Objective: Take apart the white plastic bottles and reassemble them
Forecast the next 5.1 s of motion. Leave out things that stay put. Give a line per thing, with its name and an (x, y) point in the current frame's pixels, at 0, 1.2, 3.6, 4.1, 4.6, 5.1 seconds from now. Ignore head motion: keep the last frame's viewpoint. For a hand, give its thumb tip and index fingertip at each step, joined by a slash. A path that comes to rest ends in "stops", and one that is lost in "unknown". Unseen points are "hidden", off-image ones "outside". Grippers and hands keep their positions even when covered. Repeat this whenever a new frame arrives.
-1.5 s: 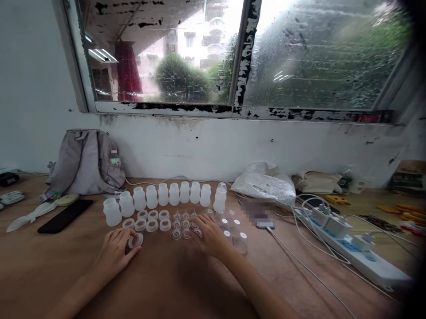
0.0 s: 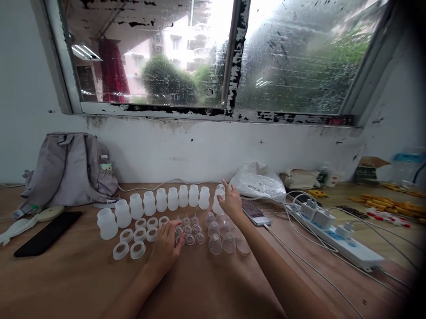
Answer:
white plastic bottle body: (218, 203) (187, 260) (183, 242) (180, 242) (173, 245) (181, 237)
clear dome bottle cap: (220, 190) (187, 222) (220, 262) stops
white screw collar ring: (220, 196) hidden (185, 225) (187, 219) (182, 219) (189, 218)
left hand: (182, 234)/(183, 225) (193, 238)/(191, 237) (187, 234)/(181, 231) (187, 239)/(188, 240) (171, 236)/(184, 249) (186, 238)/(189, 236)
right hand: (220, 196)/(223, 183) (178, 217)/(188, 227) (210, 247)/(208, 236) (179, 216)/(188, 223) (183, 220)/(176, 209) (181, 217)/(186, 222)

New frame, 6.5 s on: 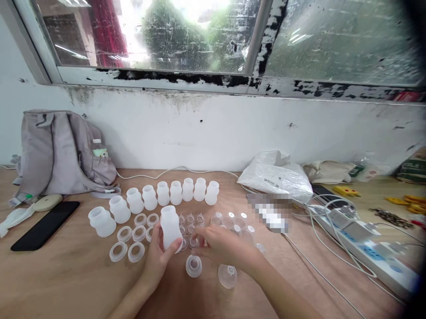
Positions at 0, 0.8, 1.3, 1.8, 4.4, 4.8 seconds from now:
white plastic bottle body: (171, 229) (228, 195) (224, 198) stops
white screw collar ring: (194, 267) (193, 265) (193, 255) (183, 249) outside (182, 284)
clear silicone nipple: (194, 262) (193, 262) (192, 252) (182, 247) outside (149, 254)
left hand: (179, 237)/(170, 221) (195, 272)/(198, 253) (188, 257)/(193, 250) (175, 248)/(181, 245) outside (151, 252)/(148, 248)
right hand: (194, 249)/(193, 241) (235, 193)/(235, 194) (227, 192)/(228, 187) (180, 264)/(179, 245) outside (189, 277)/(185, 270)

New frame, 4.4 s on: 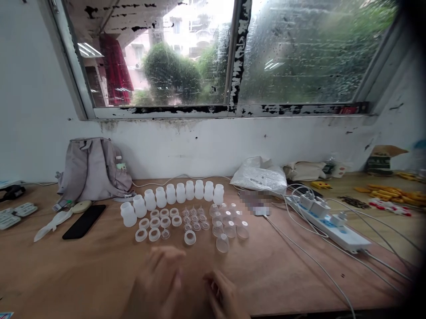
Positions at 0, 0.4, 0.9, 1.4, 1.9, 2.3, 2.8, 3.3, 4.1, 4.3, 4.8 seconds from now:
clear dome bottle cap: (222, 244) (222, 244) (222, 244) (222, 244) (223, 243) (249, 222) (246, 213) stops
white screw collar ring: (190, 237) (191, 235) (195, 229) (166, 229) (165, 234) (165, 234) (165, 234) (172, 231) (196, 237) stops
clear silicone nipple: (166, 234) (166, 231) (188, 237) (188, 237) (188, 237) (188, 237) (188, 237) (189, 237) (196, 237) stops
left hand: (175, 274)/(184, 262) (167, 230)/(165, 228) (185, 230)/(184, 226) (150, 245)/(153, 240) (163, 260)/(165, 253) (162, 261)/(165, 256) (160, 255)/(163, 249) (175, 232)/(174, 231) (199, 243)/(198, 228) (201, 246)/(199, 232) (202, 249)/(199, 234)
right hand: (208, 285)/(203, 286) (196, 245)/(192, 241) (198, 241)/(198, 240) (171, 240)/(167, 228) (224, 251)/(225, 238) (242, 221)/(244, 214) (246, 206)/(249, 201) (191, 239)/(192, 235) (208, 240)/(200, 228) stops

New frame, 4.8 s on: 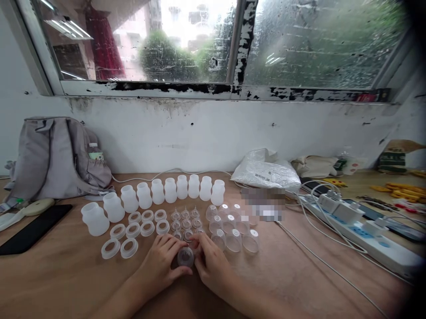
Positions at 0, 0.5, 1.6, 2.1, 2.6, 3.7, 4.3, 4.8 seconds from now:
white plastic bottle body: (95, 219) (95, 219) (95, 219) (95, 219) (95, 219) (92, 215) (171, 241) (171, 242)
white screw collar ring: (186, 257) (186, 255) (190, 265) (187, 262) (184, 258) (184, 250) (193, 241) (194, 247)
clear silicone nipple: (186, 255) (187, 253) (189, 259) (187, 255) (186, 252) (189, 243) (201, 237) (200, 242)
left hand: (192, 274)/(190, 250) (183, 246)/(184, 252) unknown
right hand: (202, 257)/(190, 244) (200, 265)/(187, 248) (195, 265)/(194, 258) unknown

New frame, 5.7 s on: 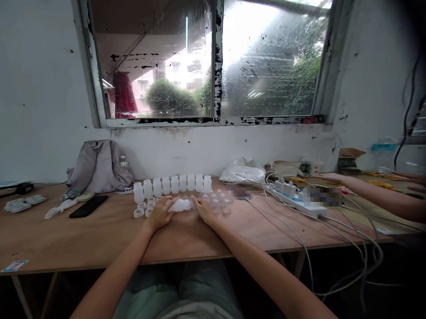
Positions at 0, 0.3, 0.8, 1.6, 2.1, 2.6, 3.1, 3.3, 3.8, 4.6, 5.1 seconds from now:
white plastic bottle body: (179, 205) (177, 205) (179, 206) (184, 212) (175, 212) (170, 204) (172, 205) (171, 205) (174, 207) (174, 206) (121, 195)
white screw collar ring: (190, 205) (186, 205) (188, 206) (192, 212) (185, 210) (179, 200) (182, 202) (182, 203) (184, 204) (184, 203) (116, 189)
clear silicone nipple: hidden hidden hidden hidden (190, 209) (185, 199) (187, 200) (187, 200) (190, 203) hidden hidden
clear dome bottle cap: (216, 208) (216, 208) (216, 208) (209, 207) (205, 207) (194, 200) (191, 200) (190, 200) (190, 204) (189, 201) (113, 186)
left hand: (177, 211)/(179, 199) (177, 211)/(178, 198) (177, 210)/(181, 199) (180, 217)/(184, 205) (176, 211)/(176, 206) (170, 203)/(170, 200) (171, 205)/(172, 201) (171, 205)/(172, 201) (176, 209)/(175, 202) (177, 212)/(177, 199) (128, 196)/(122, 194)
right hand: (193, 197)/(197, 208) (187, 203)/(188, 201) (186, 202)/(189, 210) (191, 201)/(196, 210) (202, 206)/(205, 201) (196, 193)/(199, 197) (192, 201)/(192, 195) (192, 199)/(192, 196) (191, 200)/(193, 201) (192, 202)/(192, 197) (194, 200)/(194, 197)

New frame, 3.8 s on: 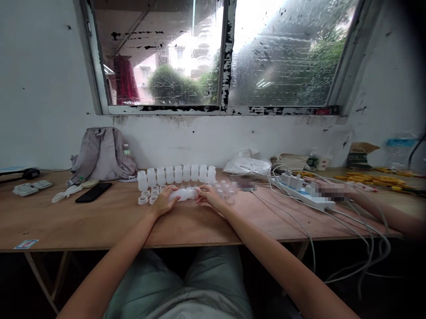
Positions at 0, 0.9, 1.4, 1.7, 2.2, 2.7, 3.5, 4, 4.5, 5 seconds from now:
white plastic bottle body: (178, 195) (179, 194) (125, 182) (133, 182) stops
white screw collar ring: (189, 192) (189, 191) (120, 176) (131, 175) stops
white screw collar ring: (153, 200) (153, 200) (153, 200) (153, 200) (153, 200) (157, 197) (181, 198) (182, 200) (189, 195) (191, 198)
clear dome bottle cap: (194, 192) (193, 190) (117, 173) (130, 172) stops
left hand: (180, 198)/(179, 190) (181, 200)/(181, 188) (132, 184)/(125, 182) (135, 187)/(131, 185) (155, 189)/(153, 193) (162, 190)/(162, 194) (186, 200)/(186, 193) (184, 194)/(181, 197) (188, 187)/(191, 192) (191, 200)/(194, 196)
right hand: (195, 189)/(197, 190) (196, 190)/(196, 186) (198, 189)/(198, 186) (195, 193)/(195, 191) (199, 196)/(194, 189) (201, 196)/(194, 183) (198, 196)/(194, 184) (195, 200)/(189, 193) (197, 194)/(195, 193) (198, 195)/(197, 191)

